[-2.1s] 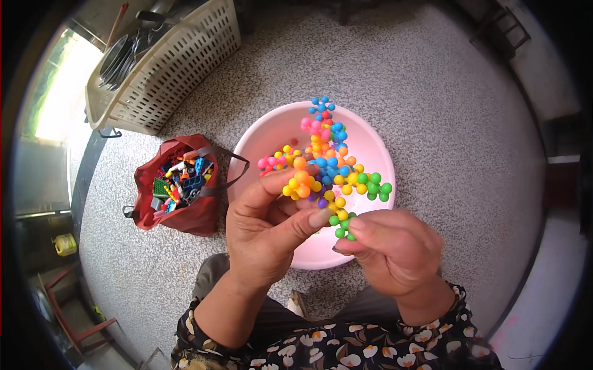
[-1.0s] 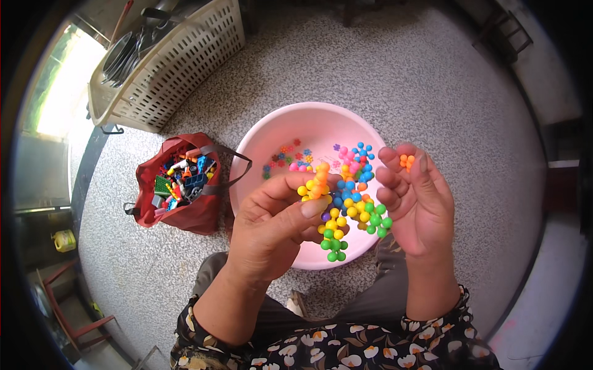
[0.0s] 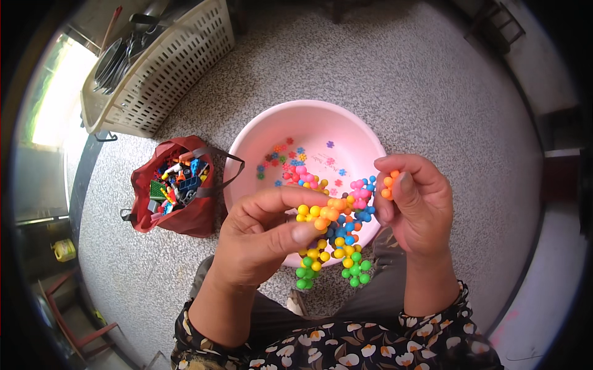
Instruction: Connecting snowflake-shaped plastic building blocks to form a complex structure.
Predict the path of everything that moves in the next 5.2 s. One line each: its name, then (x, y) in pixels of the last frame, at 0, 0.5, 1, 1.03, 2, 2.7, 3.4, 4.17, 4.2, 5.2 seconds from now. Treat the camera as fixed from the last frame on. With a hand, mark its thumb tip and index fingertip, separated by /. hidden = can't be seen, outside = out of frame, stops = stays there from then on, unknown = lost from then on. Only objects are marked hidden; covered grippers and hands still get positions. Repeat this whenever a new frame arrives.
multicolored snowflake block structure: (335, 222) (323, 230) (337, 228) (337, 228) (329, 215) (313, 207) (196, 192) (233, 186) (230, 188) (303, 187)
green snowflake block: (306, 273) (274, 263) (304, 271) (307, 271) (317, 269) (297, 252) (198, 244) (233, 237) (230, 240) (316, 257)
orange snowflake block: (391, 185) (394, 184) (383, 204) (382, 208) (356, 230) (324, 194) (160, 177) (222, 177) (219, 180) (328, 183)
green snowflake block: hidden hidden hidden hidden hidden hidden (314, 229) hidden hidden (379, 160)
blue snowflake block: hidden hidden hidden hidden hidden hidden (317, 224) hidden hidden (424, 189)
left hand: (309, 234)/(326, 200) (274, 213)/(313, 178) (301, 227)/(334, 199) (305, 231)/(334, 199) (337, 251)/(346, 216) (306, 224)/(307, 181) (159, 208)/(164, 176) (211, 210)/(208, 174) (211, 210)/(208, 172) (312, 230)/(306, 168)
right hand: (401, 176)/(377, 164) (403, 191)/(393, 162) (383, 217)/(383, 179) (383, 220)/(381, 183) (364, 239)/(359, 214) (360, 206)/(363, 165) (320, 228)/(318, 222) (309, 242)/(311, 237) (309, 242)/(310, 236) (391, 168)/(386, 156)

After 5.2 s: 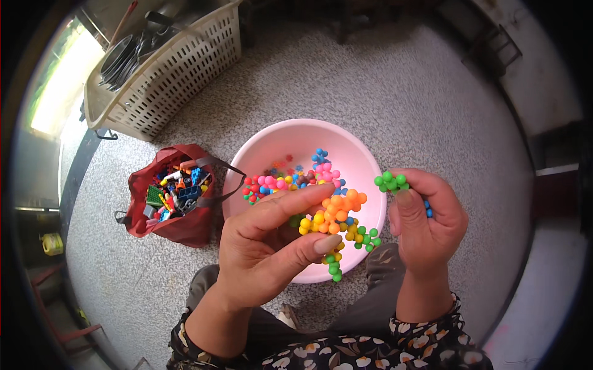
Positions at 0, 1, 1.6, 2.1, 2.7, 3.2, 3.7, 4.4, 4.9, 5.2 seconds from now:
multicolored snowflake block structure: (324, 203) (301, 189) (301, 189) (303, 188) (336, 221) (333, 205) (324, 188) (343, 219) (345, 221) (342, 213)
green snowflake block: (334, 267) (337, 248) (332, 247) (327, 243) (324, 266) (342, 254) (351, 238) (348, 265) (352, 265) (351, 253)
orange snowflake block: (347, 201) (344, 198) (342, 200) (335, 190) (325, 189) (330, 193) (330, 184) (341, 176) (353, 176) (348, 166)
green snowflake block: (391, 182) (364, 234) (346, 223) (331, 215) (315, 209) (330, 221) (336, 213) (339, 203) (352, 198) (350, 186)
blue snowflake block: (427, 208) hidden hidden hidden (407, 162) (396, 181) (381, 218) (395, 203) (394, 200) (398, 199)
orange snowflake block: hidden hidden hidden hidden (406, 182) (402, 207) (416, 238) (427, 223) hidden hidden
left hand: (331, 242)/(327, 186) (326, 233)/(317, 186) (326, 227)/(326, 190) (323, 223)/(314, 180) (318, 221)/(325, 187) (301, 230)/(318, 182) (319, 226)/(319, 167) (322, 235)/(323, 180) (324, 231)/(326, 181) (324, 229)/(325, 182)
right hand: (400, 189)/(396, 178) (365, 250)/(370, 234) (357, 239)/(361, 217) (347, 233)/(348, 210) (425, 159)/(392, 148) (412, 175)/(391, 149) (382, 227)/(392, 196) (399, 217)/(409, 183) (401, 209)/(407, 186) (405, 209)/(409, 188)

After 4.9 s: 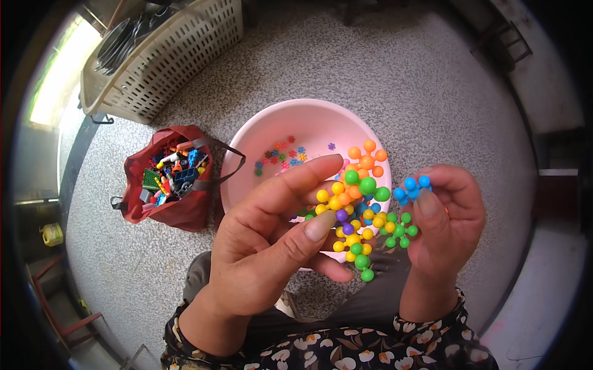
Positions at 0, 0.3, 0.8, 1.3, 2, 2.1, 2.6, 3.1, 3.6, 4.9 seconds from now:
multicolored snowflake block structure: (357, 211) (354, 201) (359, 233) (365, 237) (327, 243) (329, 243) (354, 238) (368, 233) (360, 226) (350, 231)
green snowflake block: (362, 263) (362, 249) (325, 287) (315, 300) (269, 286) (275, 288) (309, 286) (339, 276) (335, 264) (317, 269)
orange snowflake block: (367, 159) (362, 147) (368, 183) (365, 243) (300, 216) (312, 213) (370, 209) (396, 194) (380, 185) (370, 188)
green snowflake block: (367, 185) (365, 170) (343, 207) (328, 266) (263, 235) (273, 236) (336, 230) (378, 208) (363, 197) (351, 200)
blue snowflake block: (412, 190) (416, 188) (433, 198) (444, 204) (436, 214) (430, 220) (393, 246) (387, 234) (376, 224) (378, 228)
orange snowflake block: hidden hidden hidden hidden (470, 228) (467, 233) (446, 253) (435, 248) (423, 232) (426, 243)
left hand: (332, 222)/(335, 163) (332, 221)/(334, 164) (317, 239)/(341, 172) (261, 281)/(352, 224) (220, 244)/(296, 191) (245, 256)/(307, 187) (316, 250)/(336, 180) (308, 270)/(352, 187) (349, 277)/(349, 168) (350, 259)/(337, 175)
right hand: (420, 200)/(426, 173) (423, 200)/(428, 176) (449, 197)/(438, 180) (455, 203)/(450, 181) (439, 225)/(447, 199) (435, 232)/(442, 207) (393, 258)/(408, 234) (391, 242)/(404, 226) (382, 229)/(389, 210) (382, 236)/(394, 211)

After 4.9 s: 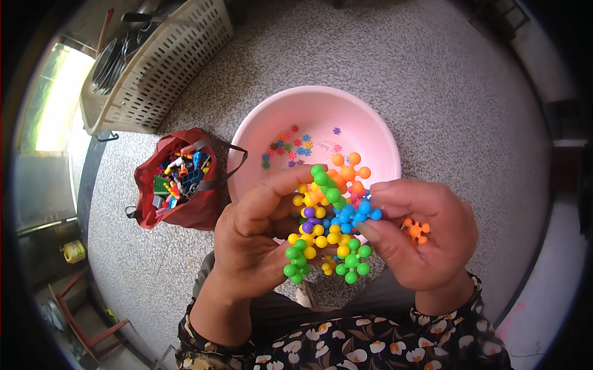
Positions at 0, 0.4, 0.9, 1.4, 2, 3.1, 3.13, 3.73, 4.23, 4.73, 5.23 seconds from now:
multicolored snowflake block structure: (330, 220) (333, 223) (332, 220) (331, 213) (334, 215) (339, 220) (339, 219) (192, 165) (177, 204) (202, 195) (220, 221)
green snowflake block: (296, 262) (299, 264) (295, 265) (297, 260) (306, 263) (311, 262) (310, 261) (158, 208) hidden hidden hidden
orange snowflake block: (348, 172) (354, 178) (346, 180) (329, 171) (340, 173) (351, 186) (350, 184) (153, 124) (119, 191) (148, 206) (166, 213)
green snowflake block: (328, 187) (332, 192) (318, 202) (305, 193) (320, 196) (333, 205) (332, 202) (135, 148) (139, 174) (146, 205) (157, 238)
blue snowflake block: (359, 216) (354, 221) (354, 219) (345, 212) (355, 209) (355, 221) (354, 220) (178, 144) (143, 213) (175, 216) (208, 233)
orange snowflake block: (416, 230) (416, 244) (421, 191) (421, 146) (395, 201) (374, 221) (374, 220) (202, 160) (167, 218) (204, 208) (238, 230)
left hand: (333, 249)/(311, 162) (338, 246)/(320, 163) (336, 251)/(321, 165) (316, 250)/(316, 172) (332, 247)/(315, 161) (335, 237)/(331, 165) (335, 237)/(329, 163) (190, 176)/(173, 139) (147, 237)/(145, 200) (128, 224)/(161, 175) (151, 256)/(193, 184)
right hand: (366, 224)/(375, 195) (366, 232)/(372, 211) (413, 198)/(408, 162) (430, 145)/(411, 128) (400, 222)/(398, 172) (368, 243)/(380, 200) (372, 240)/(382, 196) (353, 178)/(352, 176) (343, 179)/(347, 170) (341, 202)/(339, 196) (330, 152)/(321, 145)

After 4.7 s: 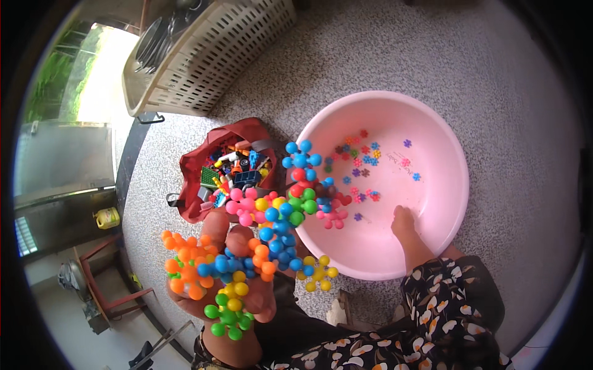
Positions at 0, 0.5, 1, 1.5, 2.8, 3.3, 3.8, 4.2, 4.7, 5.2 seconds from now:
multicolored snowflake block structure: (259, 240) (307, 345) (416, 236) (396, 293) outside (416, 350) (420, 351) (420, 345) (420, 339) (422, 331)
green snowflake block: hidden hidden (401, 332) outside (456, 330) (487, 292) (490, 296) (486, 290) (481, 284) (479, 277)
orange snowflake block: (185, 252) (223, 319) (370, 252) (324, 325) (290, 342) (372, 303) (375, 311) (378, 304) (381, 297) (386, 296)
green snowflake block: (187, 295) (210, 337) (353, 276) (318, 344) (319, 328) (412, 285) (417, 296) (419, 291) (421, 285) (427, 286)
blue snowflake block: (222, 265) (288, 350) (422, 273) (393, 321) hidden hidden hidden hidden hidden hidden
orange snowflake block: (262, 259) (332, 356) (431, 246) (385, 300) hidden hidden hidden hidden hidden hidden
red snowflake block: hidden hidden hidden hidden (525, 280) (497, 341) (468, 367) (451, 367) (447, 354) (449, 349)
left hand: (160, 269)/(202, 210) (200, 344)/(268, 300) (359, 347)/(406, 255) (370, 369)/(423, 296) outside/(427, 320) (406, 358)/(398, 356) (422, 364)/(453, 315) unknown
right hand: (394, 217)/(393, 211) (406, 180)/(396, 168) (428, 221)/(409, 192) (422, 267)/(375, 250) (533, 282)/(538, 249) (503, 335)/(521, 314) (475, 358)/(489, 347) (467, 359)/(470, 357) (463, 355)/(462, 347) (458, 355)/(465, 341)

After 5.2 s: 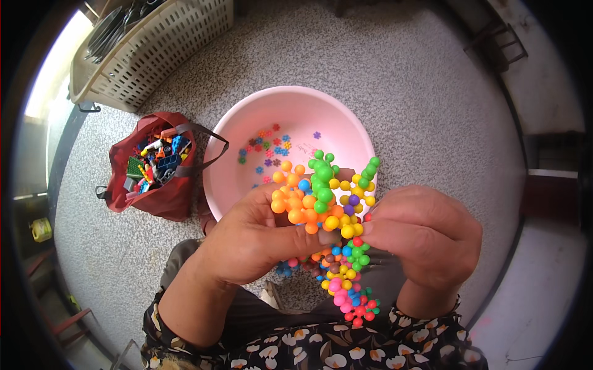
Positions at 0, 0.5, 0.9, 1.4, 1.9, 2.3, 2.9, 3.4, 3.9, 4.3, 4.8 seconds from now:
multicolored snowflake block structure: (334, 233) (332, 224) (327, 218) (319, 213) (317, 212) (316, 211) (299, 206) (188, 172) (179, 196) (250, 193) (275, 208)
green snowflake block: (369, 172) (363, 165) (357, 158) (359, 156) (357, 158) (353, 157) (338, 147) (152, 94) (146, 117) (249, 117) (264, 116)
orange snowflake block: (289, 197) (282, 193) (279, 188) (280, 169) (277, 168) (276, 167) (247, 183) (225, 177) (204, 171) (189, 166) (199, 161)
green snowflake block: (322, 185) (311, 179) (308, 172) (308, 156) (305, 156) (301, 155) (270, 164) (105, 154) (99, 161) (207, 140) (219, 128)
red snowflake block: (362, 231) (361, 225) (355, 219) (345, 214) (338, 215) (334, 212) (332, 204) (171, 148) (161, 171) (274, 167) (296, 173)
pink and blue snowflake blocks: hidden hidden hidden hidden hidden hidden hidden (287, 182) (283, 193) (297, 185) (365, 149)
left hand: (332, 239)/(340, 184) (333, 233)/(339, 184) (327, 226)/(332, 186) (324, 214)/(327, 180) (316, 211)/(321, 177) (319, 211)/(322, 179) (293, 211)/(293, 164) (138, 178)/(159, 152) (143, 193)/(162, 168) (207, 190)/(225, 158) (239, 199)/(266, 161)
right hand: (379, 246)/(380, 230) (379, 239)/(379, 222) (374, 227)/(373, 214) (366, 227)/(363, 212) (359, 223)/(356, 210) (358, 230)/(354, 208) (363, 206)/(359, 196) (312, 195)/(310, 190) (280, 199)/(277, 198) (321, 222)/(313, 213) (365, 158)/(356, 133)

